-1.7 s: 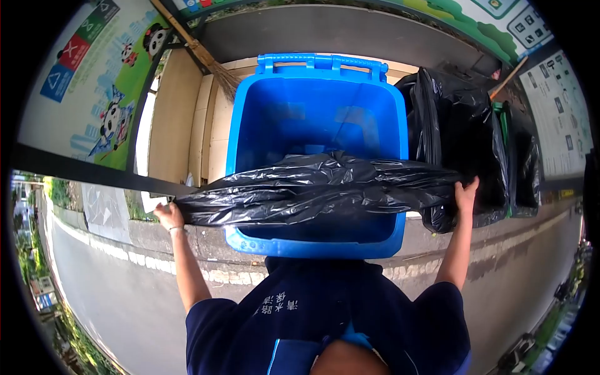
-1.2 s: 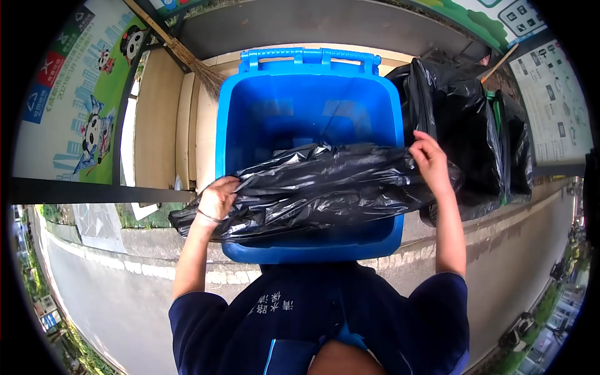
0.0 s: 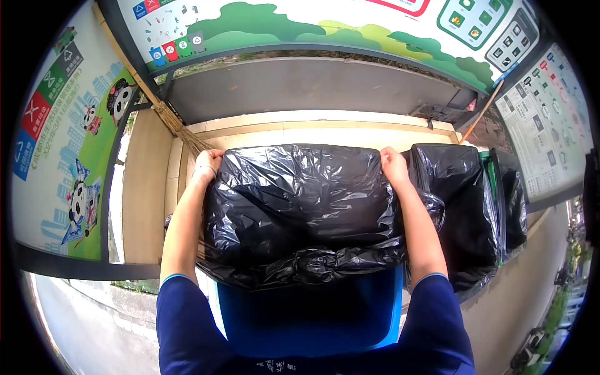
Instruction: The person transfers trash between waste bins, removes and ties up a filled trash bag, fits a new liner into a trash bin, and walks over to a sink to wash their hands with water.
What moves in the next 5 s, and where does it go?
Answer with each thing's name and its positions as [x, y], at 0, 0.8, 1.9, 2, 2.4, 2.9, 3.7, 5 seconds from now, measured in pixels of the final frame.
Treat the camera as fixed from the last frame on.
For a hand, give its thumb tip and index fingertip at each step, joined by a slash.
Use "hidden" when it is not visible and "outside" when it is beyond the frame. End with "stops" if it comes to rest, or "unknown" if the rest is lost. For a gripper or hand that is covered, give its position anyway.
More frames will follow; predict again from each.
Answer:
black plastic bin liner: [305, 214] [316, 256] [307, 268] [307, 273] [326, 255] [326, 263] [313, 256] [313, 257]
left hand: [220, 157]/[223, 153] [202, 315]/[204, 308] [208, 320]/[210, 324] [210, 323]/[212, 328] [233, 328]/[249, 328] [240, 334]/[252, 341] [244, 331]/[252, 337] [240, 324]/[245, 333]
right hand: [382, 155]/[383, 156] [414, 302]/[416, 296] [309, 352]/[309, 344] [299, 359]/[295, 348] [329, 340]/[325, 328] [286, 358]/[277, 350] [309, 357]/[297, 345] [304, 349]/[286, 342]

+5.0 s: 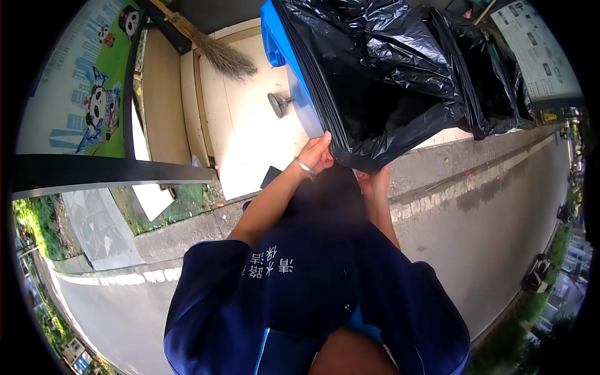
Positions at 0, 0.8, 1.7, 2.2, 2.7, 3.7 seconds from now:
black plastic bin liner: [375, 75] [361, 64] [363, 64] [374, 84] [392, 63] hidden
blue wheeled trash bin: [361, 84] [356, 67] [353, 70] [369, 87] [353, 105] hidden
left hand: [327, 133]/[333, 144] [317, 124]/[325, 127] [344, 130]/[320, 118] [340, 164]/[314, 148] [281, 364]/[281, 363] [254, 336]/[257, 333]
right hand: [393, 155]/[374, 152] [357, 144]/[351, 137] [439, 117]/[431, 114] [446, 151]/[432, 142] [351, 206]/[347, 201] [173, 322]/[172, 320]

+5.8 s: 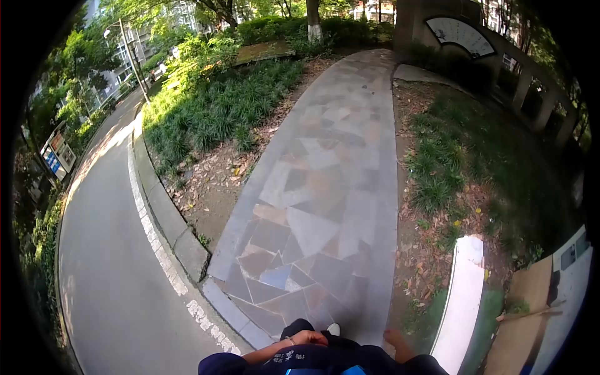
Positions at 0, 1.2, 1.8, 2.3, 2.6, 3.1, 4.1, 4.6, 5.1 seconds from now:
left hand: [321, 343]/[323, 341] [317, 120]/[321, 121] [323, 79]/[325, 79] [334, 67]/[335, 69] [333, 70]/[332, 73] [354, 57]/[356, 56] [379, 49]/[381, 49] [388, 52]/[388, 53] [411, 52]/[412, 52]
right hand: [385, 337]/[386, 336] [370, 139]/[370, 140] [368, 132]/[369, 135] [359, 88]/[359, 89] [354, 73]/[354, 73] [376, 94]/[377, 94] [396, 80]/[397, 81] [400, 60]/[400, 61] [419, 68]/[419, 68]

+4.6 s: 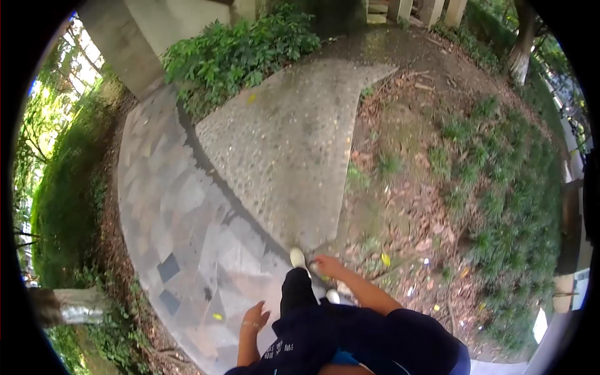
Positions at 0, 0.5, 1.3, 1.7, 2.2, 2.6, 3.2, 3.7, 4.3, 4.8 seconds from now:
left hand: [270, 314]/[264, 304] [259, 138]/[259, 130] [269, 95]/[269, 96] [319, 20]/[320, 19] [317, 30]/[316, 33] [333, 28]/[332, 31] [373, 8]/[372, 9] [371, 16]/[369, 18] outside [370, 0]/[369, 2]
right hand: [319, 266]/[318, 263] [382, 202]/[383, 205] [349, 66]/[349, 67] [380, 79]/[381, 82] [381, 34]/[383, 38] [396, 28]/[397, 30] [406, 28]/[406, 30] [414, 18]/[414, 20] [404, 11]/[405, 12] outside

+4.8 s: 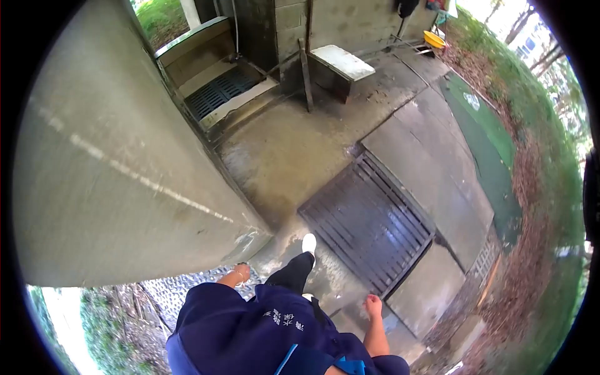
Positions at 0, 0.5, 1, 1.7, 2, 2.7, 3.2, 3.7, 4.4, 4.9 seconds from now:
left hand: [248, 275]/[247, 272] [327, 170]/[328, 166] [240, 199]/[241, 202] [222, 141]/[223, 145] [193, 75]/[193, 76] [221, 100]/[221, 102] [223, 103]/[224, 106] [225, 84]/[228, 84] [222, 78]/[222, 80] [233, 83]/[233, 86]
right hand: [366, 299]/[367, 297] [375, 259]/[375, 258] [367, 168]/[368, 170] [284, 70]/[286, 71] [277, 58]/[278, 59] [253, 83]/[253, 85] [257, 86]/[258, 84] [226, 76]/[224, 79] [225, 76]/[222, 80] [232, 88]/[232, 89]

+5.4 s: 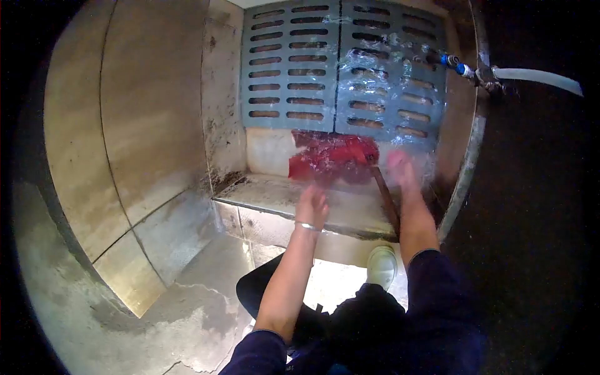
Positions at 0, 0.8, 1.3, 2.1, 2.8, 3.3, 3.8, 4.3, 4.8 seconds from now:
left hand: [313, 189]/[313, 185] [301, 155]/[310, 161] [336, 203]/[336, 176] [325, 145]/[310, 144] [361, 190]/[361, 180] [298, 199]/[299, 195] [281, 183]/[270, 157] [59, 271]/[72, 293] unknown
right hand: [401, 154]/[397, 152] [316, 157]/[296, 164] [396, 158]/[396, 153] [304, 155]/[305, 150] [348, 162]/[348, 143] [404, 150]/[398, 147] [189, 214]/[196, 207] [58, 282]/[67, 284] unknown

